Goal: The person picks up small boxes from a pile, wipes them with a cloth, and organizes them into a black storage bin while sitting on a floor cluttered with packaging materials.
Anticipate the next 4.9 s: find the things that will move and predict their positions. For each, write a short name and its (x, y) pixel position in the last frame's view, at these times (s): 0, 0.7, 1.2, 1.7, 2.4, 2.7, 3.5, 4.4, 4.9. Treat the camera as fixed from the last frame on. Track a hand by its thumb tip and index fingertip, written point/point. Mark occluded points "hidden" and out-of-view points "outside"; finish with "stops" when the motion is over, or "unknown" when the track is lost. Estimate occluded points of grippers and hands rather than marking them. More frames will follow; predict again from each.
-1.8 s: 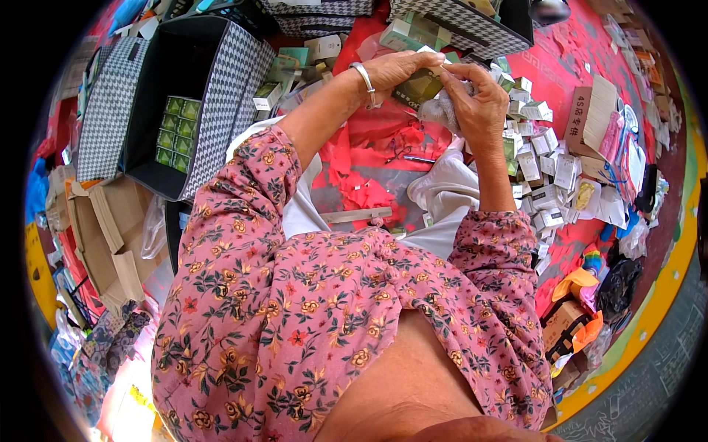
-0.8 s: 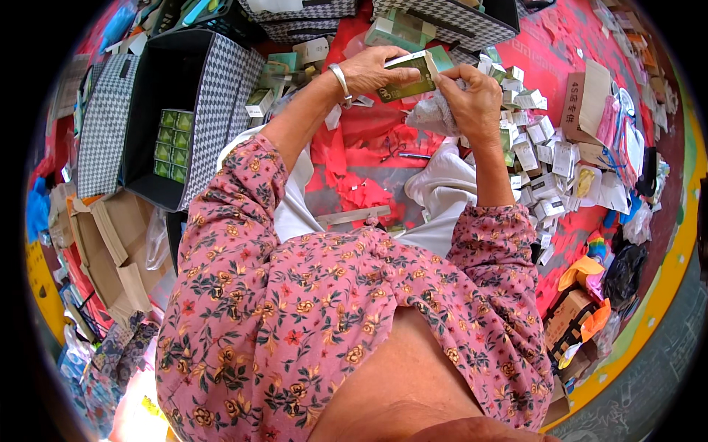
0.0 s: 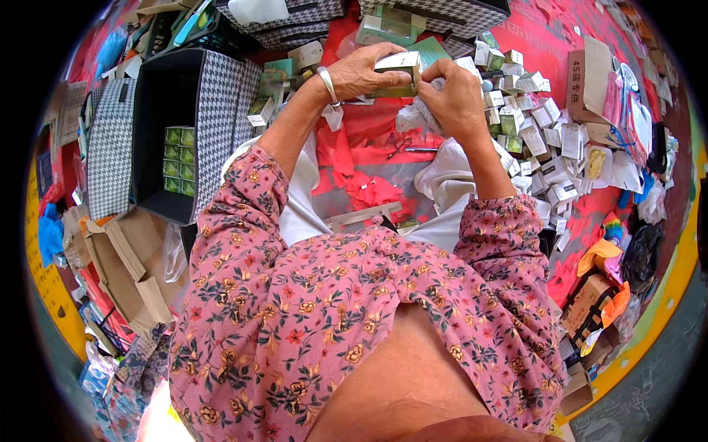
green and white small box: (397, 74) (388, 88) (384, 84) (382, 71) (405, 46) (399, 46) (404, 55) (398, 44) (400, 29)
grey-white wiping cloth: (420, 116) (424, 122) (427, 117) (415, 120) (413, 96) (454, 69) (431, 32) (450, 53) (429, 92)
left hand: (407, 80)/(405, 60) (408, 84)/(410, 79) (396, 70)/(404, 70) (387, 55)/(399, 48) (401, 71)/(382, 13) (400, 69)/(372, 7) (405, 87)/(395, 31) (364, 29)/(411, 28) (362, 18)/(414, 28)
right hand: (420, 81)/(428, 79) (411, 90)/(417, 86) (408, 82)/(414, 80) (402, 62)/(394, 73) (404, 68)/(413, 24) (467, 31)/(468, 14) (439, 15)/(442, 15) (446, 21)/(449, 22) (426, 39)/(418, 21)

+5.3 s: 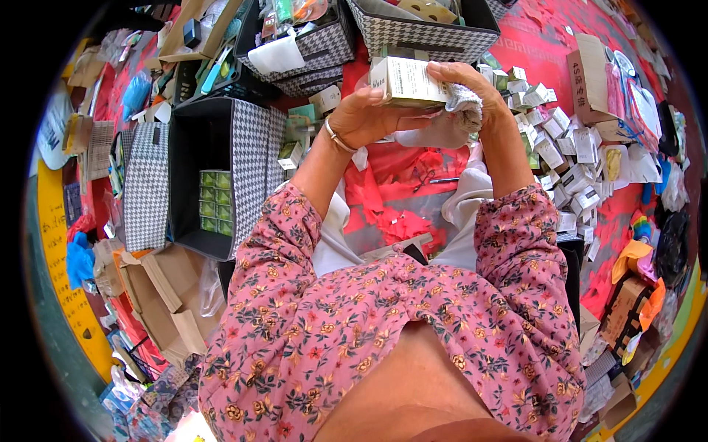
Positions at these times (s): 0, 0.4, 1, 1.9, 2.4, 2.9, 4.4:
green and white small box: (409, 83) (404, 85) (421, 104) (389, 70) (407, 63) (397, 76) (398, 68)
grey-white wiping cloth: (451, 119) (447, 116) (420, 76) (475, 88) (445, 78) (459, 99) (426, 124)
left hand: (377, 84)/(423, 76) (358, 65)/(409, 67) (399, 76)/(434, 88) (340, 59)/(406, 57) (364, 55)/(378, 55) (397, 81)/(399, 78) (401, 106)/(394, 56)
right hand: (431, 62)/(417, 76) (429, 54)/(426, 74) (429, 61)/(438, 59) (462, 54)/(452, 51) (425, 83)/(437, 49) (443, 66)/(452, 44) (410, 102)/(411, 49)

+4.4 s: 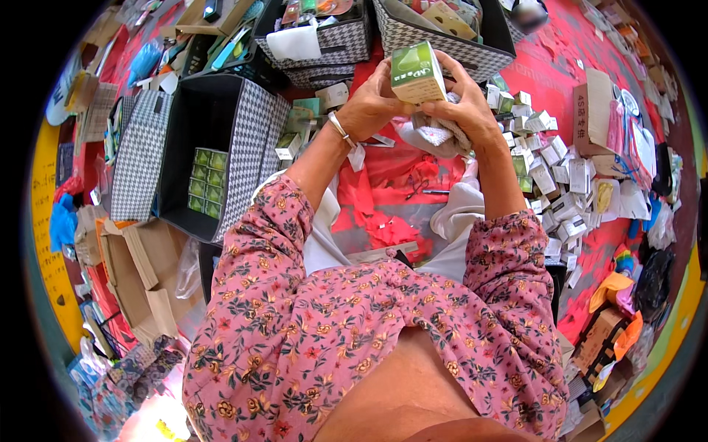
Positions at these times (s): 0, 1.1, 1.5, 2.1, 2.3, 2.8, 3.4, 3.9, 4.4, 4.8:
green and white small box: (417, 74) (420, 96) (370, 83) (285, 56) (183, 98) (195, 129) (196, 143) hidden hidden hidden
grey-white wiping cloth: (435, 131) (457, 86) (426, 138) (440, 131) (452, 148) (434, 162) (435, 171) (521, 145) (548, 161) (483, 181)
left hand: (415, 110)/(414, 62) (424, 128)/(422, 73) (421, 113)/(382, 44) (365, 62)/(308, 15) (239, 87)/(193, 75) (216, 129)/(186, 132) (227, 141)/(227, 136) (256, 81)/(257, 57) (418, 135)/(422, 124) (431, 150)/(431, 139)
right hand: (424, 108)/(432, 58) (460, 64)/(463, 64) (424, 78)/(421, 78) (443, 75)/(442, 71) (447, 100)/(445, 100) (428, 129)/(428, 127) (428, 136)/(428, 136) (544, 104)/(539, 109) (572, 146)/(572, 143) (496, 165)/(498, 164)

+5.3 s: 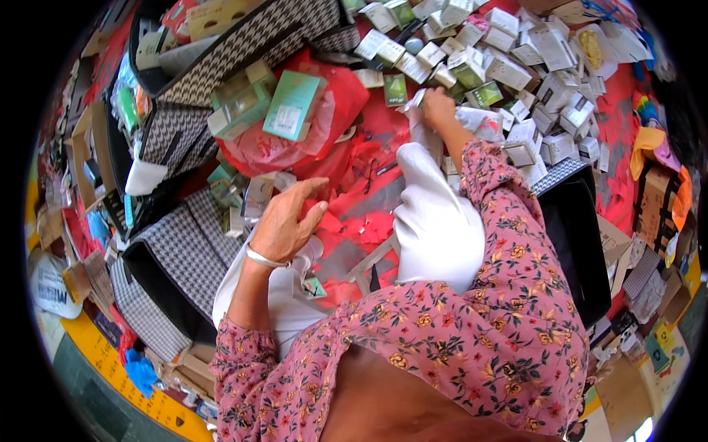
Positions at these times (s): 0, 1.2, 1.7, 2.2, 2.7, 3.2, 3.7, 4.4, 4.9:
green and white small box: (421, 102) (237, 206) (279, 213) (236, 182) (226, 209) (251, 216) (264, 239) (240, 189) (223, 217)
grey-white wiping cloth: (421, 124) (307, 198) (261, 163) (322, 178) (318, 175) (333, 133) (292, 126) (303, 191) (303, 197)
left hand: (322, 208)/(322, 185) (237, 168)/(263, 132) (267, 152)/(301, 144) (236, 142)/(253, 116) (285, 182)/(225, 130) (299, 192)/(236, 137) (301, 203)/(228, 145) (246, 148)/(238, 121) (269, 182)/(239, 128)
right hand: (423, 111)/(432, 98) (240, 156)/(256, 130) (242, 144)/(242, 131) (260, 149)/(277, 102) (269, 113)/(272, 110) (290, 80)/(297, 66) (279, 107)/(279, 100) (259, 183)/(252, 125) (255, 182)/(253, 132)

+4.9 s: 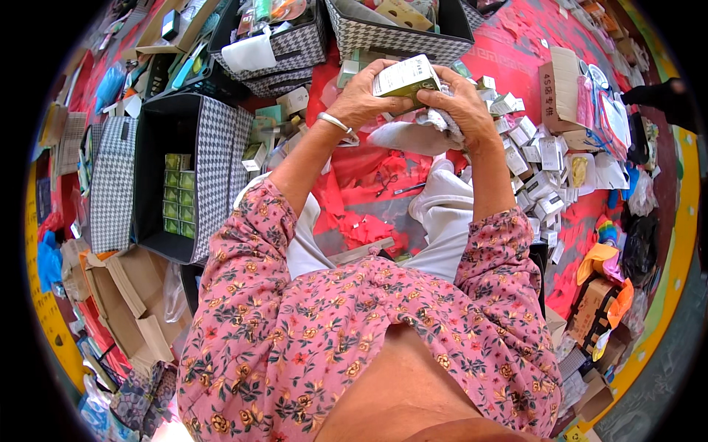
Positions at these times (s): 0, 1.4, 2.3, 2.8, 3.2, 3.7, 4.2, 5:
green and white small box: (406, 84) (397, 75) (165, 88) (197, 146) (188, 151) (193, 149) (188, 162) (188, 162)
grey-white wiping cloth: (426, 131) (432, 127) (410, 126) (412, 141) (410, 143) (411, 142) (411, 142) (523, 124)
left hand: (409, 106)/(403, 66) (387, 75)/(396, 72) (174, 100)/(163, 90) (195, 148)/(185, 153) (196, 143)/(184, 142) (204, 153)/(187, 145) (210, 163)/(203, 152) (358, 141)/(383, 126)
right hand: (421, 93)/(421, 73) (414, 76)/(413, 81) (404, 74)/(395, 77) (403, 93)/(401, 95) (402, 98)/(398, 98) (404, 96)/(401, 96) (406, 94)/(402, 96) (554, 105)/(551, 108)

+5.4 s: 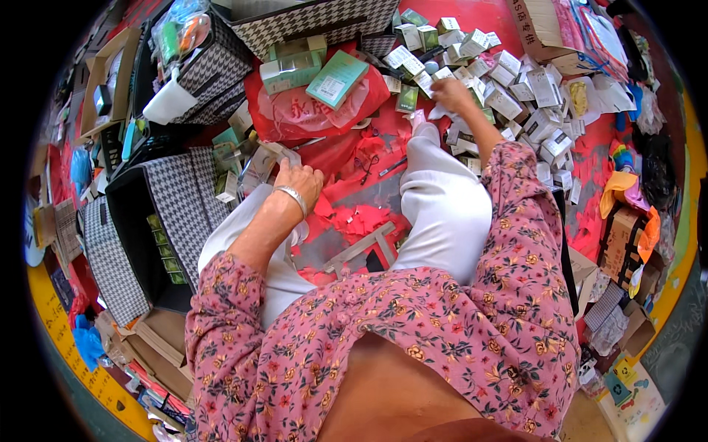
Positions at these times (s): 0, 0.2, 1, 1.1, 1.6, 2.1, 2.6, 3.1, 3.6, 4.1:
green and white small box: (407, 98) (407, 98) (417, 98) (424, 88) (309, 101) (285, 111) (307, 131) (287, 122) (279, 108) (311, 129)
grey-white wiping cloth: (440, 108) (427, 135) (430, 133) (443, 114) (377, 133) (293, 44) (375, 40) (373, 80) (337, 127) (300, 102)
left hand: (315, 187)/(319, 174) (325, 188)/(332, 170) (337, 187)/(348, 168) (346, 171)/(357, 147) (330, 103)/(299, 47) (264, 89)/(302, 77) (322, 128)/(317, 79) (325, 140)/(272, 68) (281, 116)/(288, 72) (326, 143)/(299, 79)
right hand: (435, 96)/(435, 88) (413, 112)/(412, 91) (418, 105)/(428, 94) (429, 93)/(432, 92) (343, 64)/(342, 78) (266, 83)/(269, 63) (363, 4)/(363, 11) (338, 40)/(355, 37) (302, 85)/(306, 69) (294, 72)/(293, 62)

